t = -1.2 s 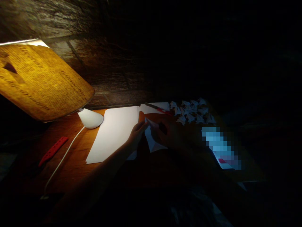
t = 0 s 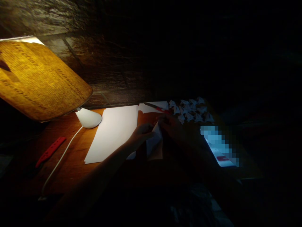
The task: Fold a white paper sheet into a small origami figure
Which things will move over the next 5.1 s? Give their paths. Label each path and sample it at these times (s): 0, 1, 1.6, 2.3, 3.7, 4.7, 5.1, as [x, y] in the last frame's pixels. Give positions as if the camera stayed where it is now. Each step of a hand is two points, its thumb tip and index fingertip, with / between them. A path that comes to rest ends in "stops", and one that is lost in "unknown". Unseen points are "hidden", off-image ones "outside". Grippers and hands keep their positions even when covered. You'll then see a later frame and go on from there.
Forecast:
white origami paper: [155, 141] [156, 131] [157, 129] [158, 129] [152, 139] [151, 143] [152, 138]
left hand: [157, 135]/[155, 129] [151, 125]/[147, 131] [151, 125]/[147, 132] [150, 128]/[146, 132] [141, 118]/[144, 124] [147, 124]/[146, 129] [151, 126]/[145, 133]
right hand: [158, 121]/[157, 119] [158, 122]/[161, 126] [161, 120]/[162, 124] [160, 122]/[161, 125] [151, 131]/[155, 135] [149, 134]/[153, 137] [151, 129]/[157, 134]

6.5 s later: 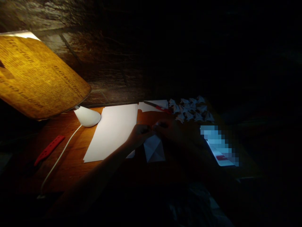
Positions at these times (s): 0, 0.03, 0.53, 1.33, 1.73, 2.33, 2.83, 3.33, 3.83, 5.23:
white origami paper: [154, 146] [154, 146] [154, 144] [153, 142] [154, 140] [152, 138] [151, 141] [152, 137] [154, 135] [151, 139]
left hand: [158, 132]/[149, 137] [158, 132]/[149, 137] [156, 130]/[150, 137] [155, 130]/[150, 136] [154, 129]/[148, 135] [152, 128]/[148, 133] [153, 129]/[149, 133] [150, 127]/[146, 131] [150, 126]/[146, 130] [153, 129]/[146, 134]
right hand: [151, 126]/[156, 130] [151, 127]/[156, 131] [153, 123]/[159, 128] [152, 127]/[156, 129] [154, 122]/[159, 125] [156, 121]/[159, 123] [153, 123]/[157, 126] [157, 119]/[160, 123] [159, 118]/[163, 122] [155, 121]/[161, 126]

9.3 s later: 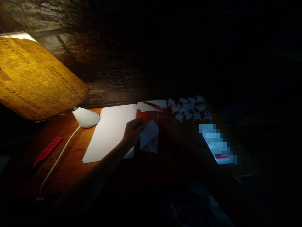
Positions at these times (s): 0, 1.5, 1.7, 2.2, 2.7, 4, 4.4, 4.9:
white origami paper: [150, 135] [148, 131] [149, 132] [150, 130] [153, 130] [155, 136] [154, 137] [155, 140]
left hand: [147, 125]/[145, 128] [147, 124]/[147, 115] [151, 130]/[148, 114] [148, 125]/[146, 123] [146, 125]/[145, 124] [150, 126]/[147, 127] [150, 124]/[146, 128] [149, 123]/[145, 130]
right hand: [156, 116]/[158, 125] [151, 126]/[153, 127] [153, 131]/[151, 128] [156, 128]/[156, 127] [154, 126]/[154, 122] [151, 127]/[156, 130] stops

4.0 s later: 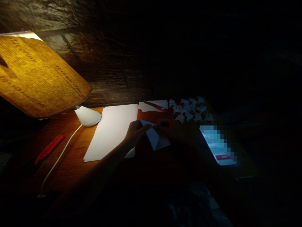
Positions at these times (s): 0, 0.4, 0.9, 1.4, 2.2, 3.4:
white origami paper: [156, 136] [155, 137] [156, 139] [157, 139] [152, 135] [151, 131]
left hand: [152, 125]/[148, 127] [151, 124]/[147, 128] [150, 123]/[146, 130] [153, 127]/[149, 129] [150, 125]/[147, 128] [138, 116]/[137, 119]

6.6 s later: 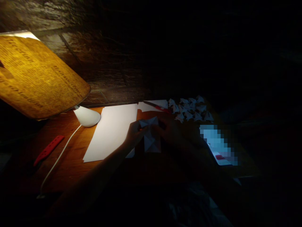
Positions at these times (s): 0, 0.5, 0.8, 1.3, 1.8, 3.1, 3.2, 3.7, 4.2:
white origami paper: [151, 134] [152, 132] [153, 127] [153, 123] [154, 123] [153, 115] stops
left hand: [150, 126]/[148, 128] [151, 127]/[149, 124] [151, 126]/[149, 120] [148, 122]/[145, 126] [145, 124]/[147, 121] [149, 123]/[144, 118] [150, 124]/[147, 121] [150, 126]/[151, 124] [150, 127]/[148, 128]
right hand: [153, 126]/[155, 127] [153, 125]/[154, 123] [153, 124]/[155, 122] [156, 120]/[161, 125] [158, 121]/[156, 122] [151, 122]/[154, 124] [152, 122]/[155, 126] [152, 125]/[154, 128] [152, 125]/[154, 128]

